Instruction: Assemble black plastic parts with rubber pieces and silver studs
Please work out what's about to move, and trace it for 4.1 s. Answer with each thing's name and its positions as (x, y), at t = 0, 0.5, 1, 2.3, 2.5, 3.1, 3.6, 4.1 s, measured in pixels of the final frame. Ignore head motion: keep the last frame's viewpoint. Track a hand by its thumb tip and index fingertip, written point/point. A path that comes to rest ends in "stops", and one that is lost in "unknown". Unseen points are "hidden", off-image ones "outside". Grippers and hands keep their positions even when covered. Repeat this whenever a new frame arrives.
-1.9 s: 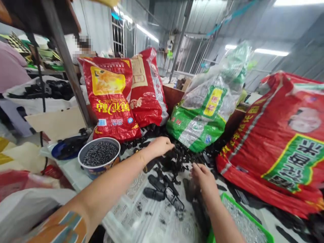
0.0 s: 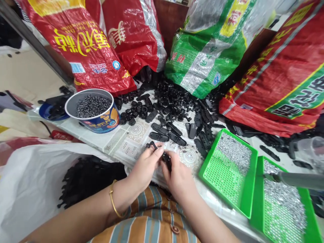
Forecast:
black plastic body with knobbed pieces: (162, 155) (161, 160) (166, 153) (172, 155) (171, 155) (169, 158) stops
left hand: (163, 148)/(164, 146) (163, 146)/(168, 149) (176, 151)/(173, 146) (169, 148)/(164, 148) (171, 149)/(170, 148) (168, 150)/(167, 147) (170, 153)/(168, 150) (169, 153)/(166, 150)
right hand: (164, 165)/(164, 154) (191, 145)/(191, 145) (182, 157)/(179, 157) (179, 156)/(179, 156) (177, 158)/(177, 156) (175, 151)/(176, 154) (173, 150)/(175, 154) (172, 151)/(173, 155)

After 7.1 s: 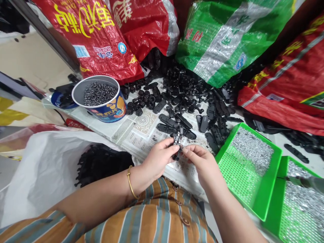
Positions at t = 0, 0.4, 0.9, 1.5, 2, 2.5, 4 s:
black plastic body with knobbed pieces: (177, 144) (177, 144) (177, 148) (178, 146) (179, 147) (190, 155) (181, 150)
left hand: (180, 147)/(180, 143) (182, 151)/(182, 145) (182, 153)/(181, 147) (183, 153)/(183, 147) (184, 154)/(185, 148) (188, 161)/(192, 158) (181, 143)/(185, 143)
right hand: (183, 149)/(184, 152) (183, 148)/(184, 152) (184, 152)/(185, 154) (185, 153)/(185, 154) (187, 154)/(188, 155) (192, 144)/(190, 140) (194, 146)/(192, 143)

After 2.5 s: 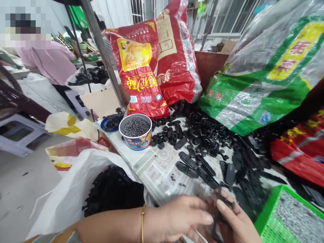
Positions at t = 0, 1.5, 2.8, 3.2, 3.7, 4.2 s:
black plastic body with knobbed pieces: (215, 215) (204, 203) (200, 205) (198, 205) (199, 203) (201, 201)
left hand: (213, 222)/(218, 220) (203, 194)/(208, 196) (202, 191)/(205, 191) (203, 193)/(204, 191) (203, 192)/(207, 193) (204, 190)/(208, 190)
right hand: (217, 200)/(214, 193) (219, 203)/(217, 198) (208, 201)/(206, 200) (206, 200)/(204, 200) (203, 196)/(207, 199) (204, 192)/(207, 195)

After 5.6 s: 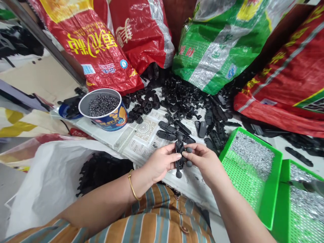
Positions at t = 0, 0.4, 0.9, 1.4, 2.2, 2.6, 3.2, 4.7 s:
black plastic body with knobbed pieces: (179, 154) (180, 154) (172, 153) (176, 150) (182, 149) (183, 152) (177, 153) (184, 148)
black oblong plastic cover plate: hidden hidden (213, 146) (216, 138) (199, 143) (199, 141) (177, 151) (182, 147)
left hand: (183, 156)/(185, 147) (181, 158)/(182, 140) (175, 155)/(173, 141) (179, 151)/(176, 139) (186, 152)/(183, 137) (186, 154)/(181, 139) (178, 148)/(174, 136) (177, 140)/(177, 142)
right hand: (183, 153)/(185, 148) (181, 152)/(184, 148) (214, 136)/(214, 134) (222, 126)/(221, 130) (204, 139)/(205, 145) (200, 146)/(201, 148) (184, 152)/(188, 151) (192, 159)/(191, 148)

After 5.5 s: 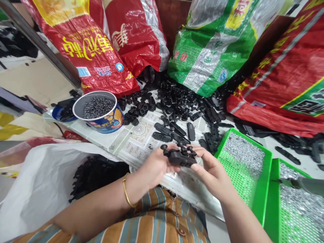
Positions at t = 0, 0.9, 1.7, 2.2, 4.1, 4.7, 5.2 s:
black plastic body with knobbed pieces: (180, 155) (180, 157) (180, 157) (178, 158) (198, 175) (193, 170) (192, 168)
black oblong plastic cover plate: (181, 160) (180, 161) (180, 161) (178, 162) (199, 174) (193, 169) (192, 167)
grey electric screwdriver: (308, 185) (308, 185) (308, 185) (308, 185) outside outside outside
left hand: (175, 150)/(176, 149) (174, 160)/(173, 159) (174, 164)/(171, 161) (170, 164)/(168, 158) (204, 172)/(199, 172) (197, 167)/(194, 169) (197, 166)/(192, 168)
right hand: (192, 164)/(191, 160) (192, 164)/(193, 161) (191, 163)/(192, 159) (189, 165)/(190, 160) outside (322, 164)/(291, 153) (303, 155)/(278, 148)

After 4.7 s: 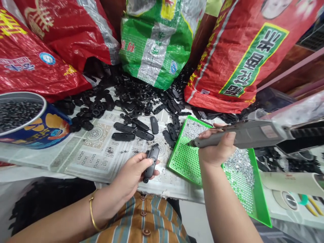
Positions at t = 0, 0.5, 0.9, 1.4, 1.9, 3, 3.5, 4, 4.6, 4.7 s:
black oblong plastic cover plate: (151, 161) (151, 160) (154, 159) (155, 159) (156, 159) (154, 165) stops
grey electric screwdriver: (242, 136) (232, 132) (243, 140) (215, 152) (208, 154) (236, 140) (224, 134) (234, 135) (232, 132) (238, 137)
left hand: (154, 159)/(153, 161) (154, 157)/(151, 161) (156, 156)/(153, 159) (157, 158)/(154, 159) (159, 159)/(156, 161) (160, 157)/(157, 154) (158, 156)/(155, 151) (157, 158)/(155, 156) stops
right hand: (231, 132)/(217, 128) (223, 128)/(212, 126) (258, 137)/(226, 128) (240, 153)/(199, 139) (221, 153)/(191, 145) (234, 138)/(211, 130) (219, 132)/(203, 128) (231, 132)/(211, 126) (229, 130)/(211, 125) (241, 133)/(216, 126)

